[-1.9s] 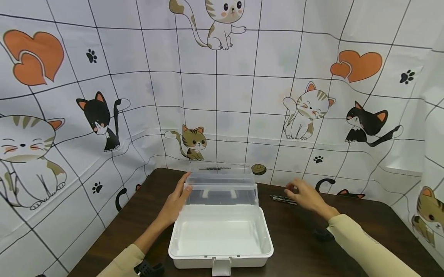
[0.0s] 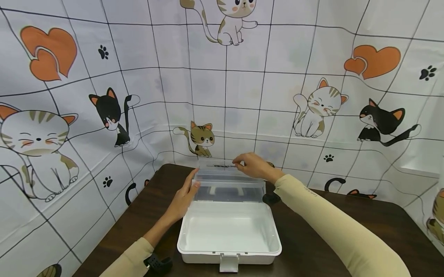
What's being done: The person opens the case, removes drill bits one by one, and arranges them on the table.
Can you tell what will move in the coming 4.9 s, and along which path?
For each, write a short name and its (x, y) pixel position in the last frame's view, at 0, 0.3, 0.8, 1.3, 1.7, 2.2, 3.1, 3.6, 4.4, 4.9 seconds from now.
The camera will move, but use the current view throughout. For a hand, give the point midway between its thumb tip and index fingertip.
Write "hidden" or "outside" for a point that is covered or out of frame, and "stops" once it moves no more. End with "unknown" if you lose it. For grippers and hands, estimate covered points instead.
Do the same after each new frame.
thin silver drill bit: (228, 165) (228, 167) (227, 167) (231, 168) (241, 164) (262, 166) (292, 200) stops
right hand: (230, 165) (231, 166) (232, 169) (238, 167) (248, 164) (271, 166) (300, 199) (300, 204) (299, 203) (297, 197)

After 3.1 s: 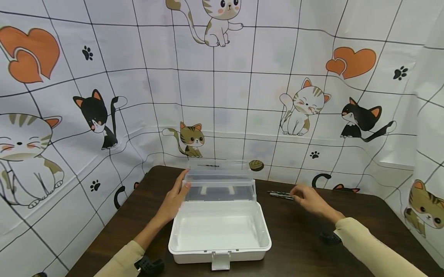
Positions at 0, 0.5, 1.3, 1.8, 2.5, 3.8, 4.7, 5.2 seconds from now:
short black drill bit: (212, 165) (212, 165) (212, 165) (212, 165) (212, 165) (208, 166) (210, 167) (222, 165)
right hand: (288, 195) (289, 200) (288, 200) (286, 193) (254, 165) (213, 166) (215, 168) (228, 165)

